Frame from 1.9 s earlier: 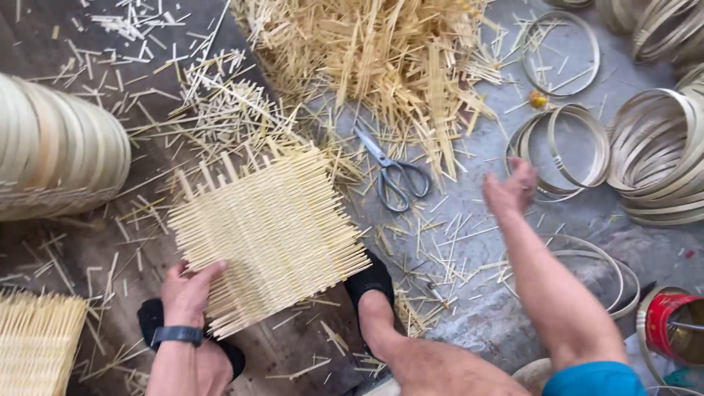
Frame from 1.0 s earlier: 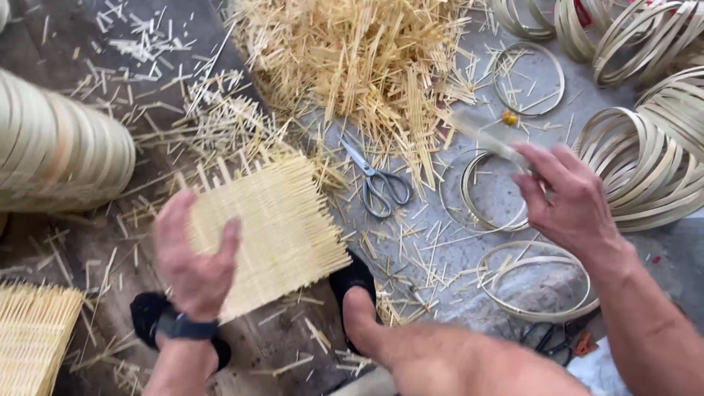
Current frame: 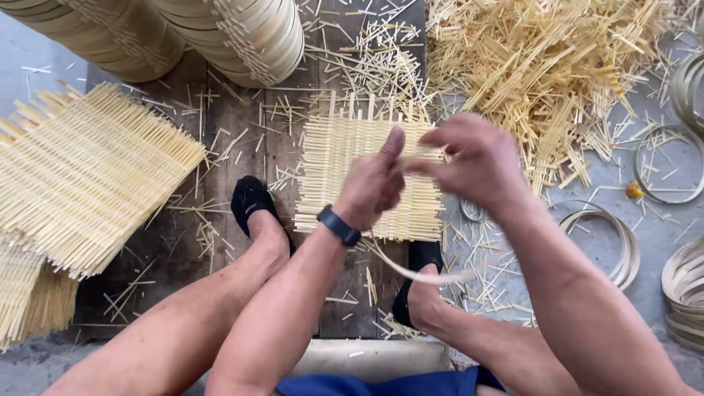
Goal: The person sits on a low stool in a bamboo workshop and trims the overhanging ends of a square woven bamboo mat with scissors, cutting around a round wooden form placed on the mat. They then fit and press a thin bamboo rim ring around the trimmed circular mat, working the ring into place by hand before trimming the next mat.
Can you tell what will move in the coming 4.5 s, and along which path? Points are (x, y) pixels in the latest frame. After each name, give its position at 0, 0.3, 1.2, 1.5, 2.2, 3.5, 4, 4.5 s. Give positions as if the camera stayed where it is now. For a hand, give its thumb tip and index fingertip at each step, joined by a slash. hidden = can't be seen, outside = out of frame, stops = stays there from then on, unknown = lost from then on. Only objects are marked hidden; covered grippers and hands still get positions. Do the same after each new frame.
thin bamboo rim ring: (424, 215) (420, 173) (412, 179) (412, 163) (402, 160) (379, 174) (378, 176) (381, 185)
left hand: (376, 131)/(387, 172) (336, 129)/(353, 141) (344, 132)/(339, 157) (337, 135)/(340, 162) (325, 143)/(331, 169) (326, 171)/(327, 154) (330, 177)/(323, 167) (333, 182)/(328, 175)
right hand: (415, 165)/(422, 149) (511, 137)/(480, 150) (497, 138)/(500, 178) (491, 143)/(477, 173) (480, 151)/(466, 178) (424, 173)/(430, 169) (425, 174)/(430, 170) (428, 182)/(433, 180)

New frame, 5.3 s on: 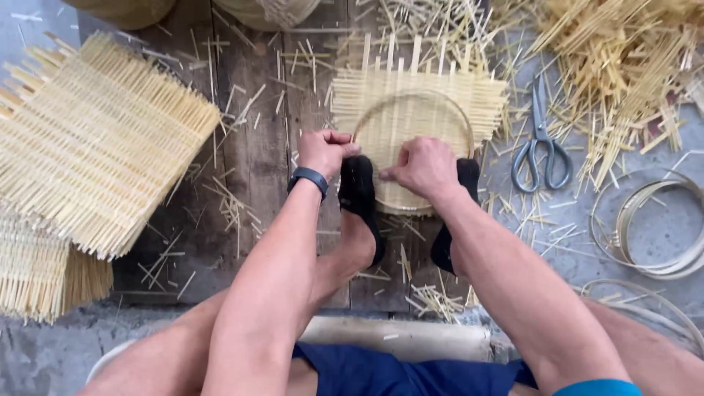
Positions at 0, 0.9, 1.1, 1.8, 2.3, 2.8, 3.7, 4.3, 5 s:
square woven bamboo mat: (416, 132) (410, 126) (411, 120) (403, 114) (394, 132) (392, 135) (468, 126) (473, 153) (457, 147)
thin bamboo rim ring: (412, 151) (409, 159) (410, 154) (408, 148) (402, 151) (399, 158) (429, 127) (427, 169) (421, 161)
large metal scissors: (540, 137) (540, 137) (540, 137) (540, 137) (540, 137) (540, 137) (540, 137) (524, 176) (504, 171)
round wooden form: hidden hidden hidden hidden hidden hidden (433, 121) (427, 169) (422, 161)
left hand: (356, 152)/(348, 145) (405, 93)/(408, 96) (404, 90)/(410, 95) (410, 91)/(404, 101) (406, 91)/(402, 99) (405, 95)/(397, 107) (425, 158)/(455, 142) (430, 194)/(457, 153) (450, 178)/(400, 129)
right hand: (384, 174)/(406, 170) (383, 189)/(386, 155) (381, 176)/(389, 157) (376, 175)/(383, 160) (419, 141)/(425, 153) (414, 105)/(414, 103) (608, 181)/(607, 182) (515, 204)/(521, 195) (486, 191)/(485, 204)

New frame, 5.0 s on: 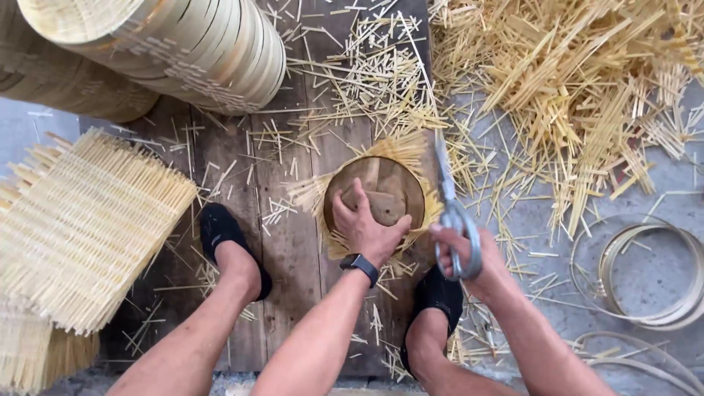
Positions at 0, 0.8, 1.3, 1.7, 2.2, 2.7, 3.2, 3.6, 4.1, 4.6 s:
square woven bamboo mat: (376, 198) (381, 204) (383, 205) (387, 214) (380, 222) (377, 210) (377, 206) (373, 202) (382, 208) (383, 208)
large metal scissors: (453, 211) (470, 221) (460, 202) (462, 195) (448, 190) (444, 186) (449, 188) (447, 187) (458, 193) (457, 194)
left hand: (406, 218)/(349, 175) (397, 224)/(379, 175) (394, 226)/(367, 173) (390, 231)/(385, 174) (374, 233)/(405, 189) (417, 217)/(366, 175) (401, 240)/(394, 183) (401, 221)/(358, 171) (387, 231)/(388, 176) (384, 235)/(390, 182)
right hand: (435, 233)/(439, 244) (461, 234)/(485, 223) (463, 217)/(487, 210) (468, 207)/(492, 199) (471, 200)/(479, 196) (459, 201)/(481, 190) (473, 198)/(484, 194) (476, 199)/(485, 195) (478, 208)/(489, 200) (469, 206)/(491, 195)

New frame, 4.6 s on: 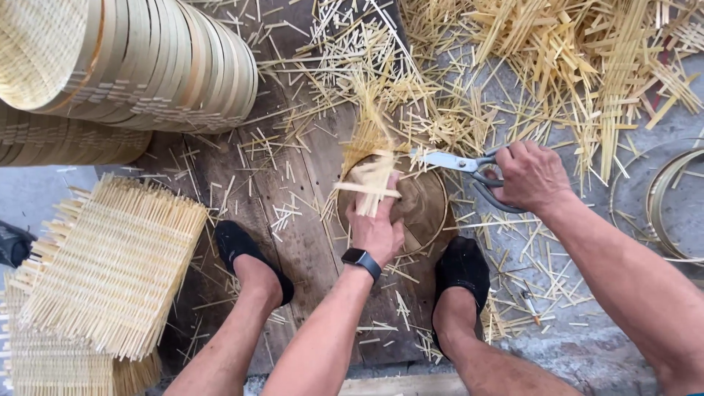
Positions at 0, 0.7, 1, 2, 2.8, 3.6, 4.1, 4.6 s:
thin bamboo rim ring: (393, 202) (390, 202) (395, 206) (392, 213) (416, 220) (419, 204) (413, 197) (392, 194)
large metal scissors: (471, 166) (460, 166) (450, 165) (549, 134) (527, 152) stops
round wooden form: (393, 202) (390, 202) (395, 206) (392, 214) (414, 222) (418, 202) (413, 196) (406, 167)
left hand: (398, 225)/(392, 171) (415, 225)/(406, 196) (420, 237)/(414, 209) (385, 173)/(372, 161) (373, 179)/(369, 176) (366, 219)/(374, 220) (400, 244)/(398, 231) (370, 234)/(360, 215)
right hand: (488, 176)/(509, 160) (493, 178)/(506, 176) (473, 181)/(498, 163) (522, 178)/(566, 161) (462, 215)/(468, 210) (477, 210)/(469, 209) (464, 218)/(462, 216) (455, 199)/(473, 171)

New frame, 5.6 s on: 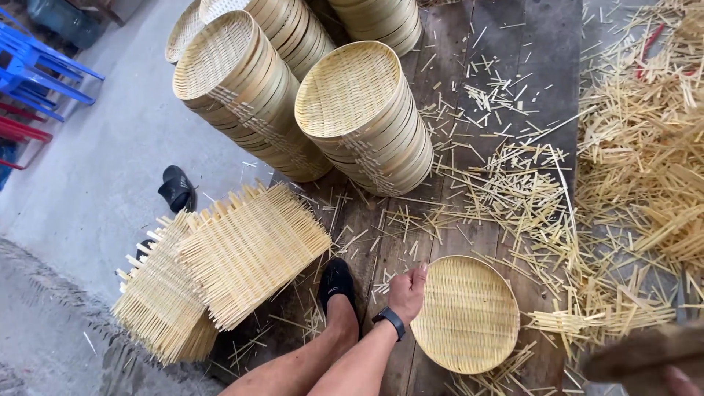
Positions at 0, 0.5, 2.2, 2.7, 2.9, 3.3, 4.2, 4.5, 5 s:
square woven bamboo mat: (465, 314) (480, 281) (342, 78) (344, 76) (341, 104) stops
thin bamboo rim ring: (465, 314) (480, 281) (342, 78) (344, 76) (341, 104) stops
round wooden form: hidden hidden hidden (496, 309) (488, 303) (480, 297) (482, 297) hidden hidden
square woven bamboo mat: (253, 254) (253, 254) (253, 254) (253, 254) (253, 254) (252, 245) (416, 238) (487, 294) (482, 295)
left hand: (425, 267)/(423, 285) (482, 342)/(493, 330) (345, 133)/(345, 108) (349, 127)/(358, 115) (343, 196)/(336, 164) (282, 271)/(278, 250) (401, 283)/(408, 268) (463, 356)/(477, 332) (427, 283)/(422, 276)

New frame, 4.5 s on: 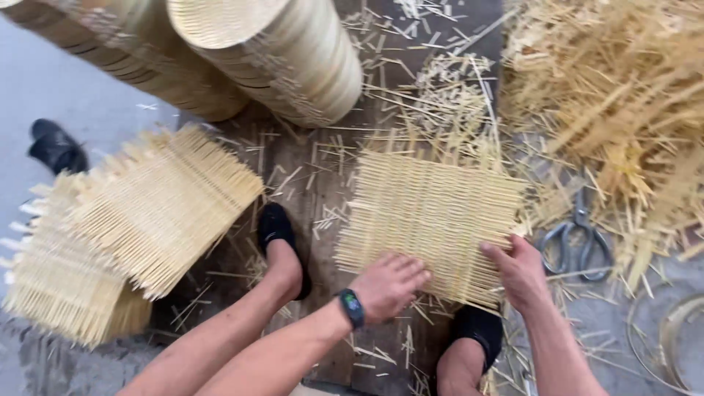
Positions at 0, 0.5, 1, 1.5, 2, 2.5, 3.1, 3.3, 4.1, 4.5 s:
square woven bamboo mat: (431, 225) (428, 225) (433, 224) (434, 206) (437, 211) (423, 240) stops
thin bamboo rim ring: hidden hidden hidden hidden outside outside (434, 379) (429, 377) (428, 262) (420, 224)
left hand: (413, 288)/(424, 264) (373, 223)/(368, 216) (400, 236)/(387, 187) (416, 271)/(440, 224) (421, 271)/(443, 227) (504, 250)/(500, 215) (439, 230)/(476, 264) (424, 211)/(426, 301) (357, 179)/(360, 201) (350, 171)/(355, 192)
right hand: (483, 242)/(485, 232) (476, 242)/(482, 231) (479, 243)/(486, 231) (480, 235)/(492, 224) (643, 343)/(679, 344) (691, 303)/(696, 303) (466, 304)/(464, 274) (452, 292)/(443, 271) (525, 209)/(493, 222) (521, 219)/(493, 230)

